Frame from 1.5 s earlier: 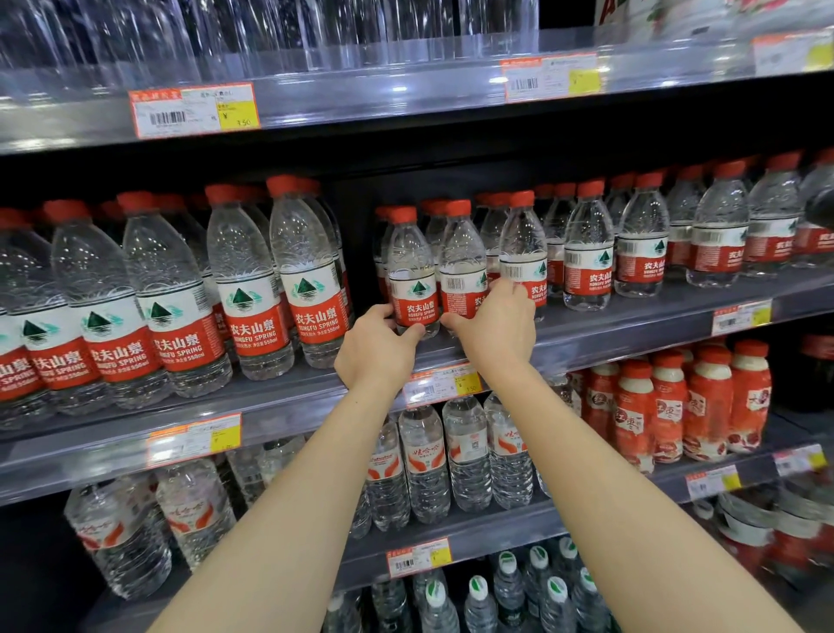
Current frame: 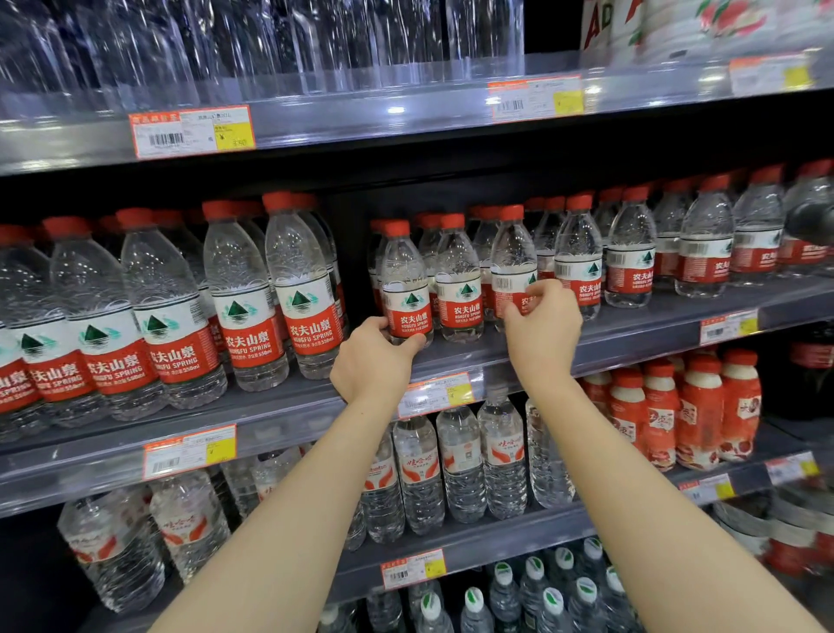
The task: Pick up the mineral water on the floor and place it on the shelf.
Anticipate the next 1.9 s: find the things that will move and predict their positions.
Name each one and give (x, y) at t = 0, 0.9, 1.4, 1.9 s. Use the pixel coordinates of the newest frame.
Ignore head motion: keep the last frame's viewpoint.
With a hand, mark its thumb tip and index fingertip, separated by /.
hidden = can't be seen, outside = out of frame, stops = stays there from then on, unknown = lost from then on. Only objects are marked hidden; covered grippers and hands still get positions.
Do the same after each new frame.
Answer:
right hand: (511, 301)/(527, 290) (504, 310)/(524, 305) (506, 299)/(535, 288) (462, 314)/(478, 326)

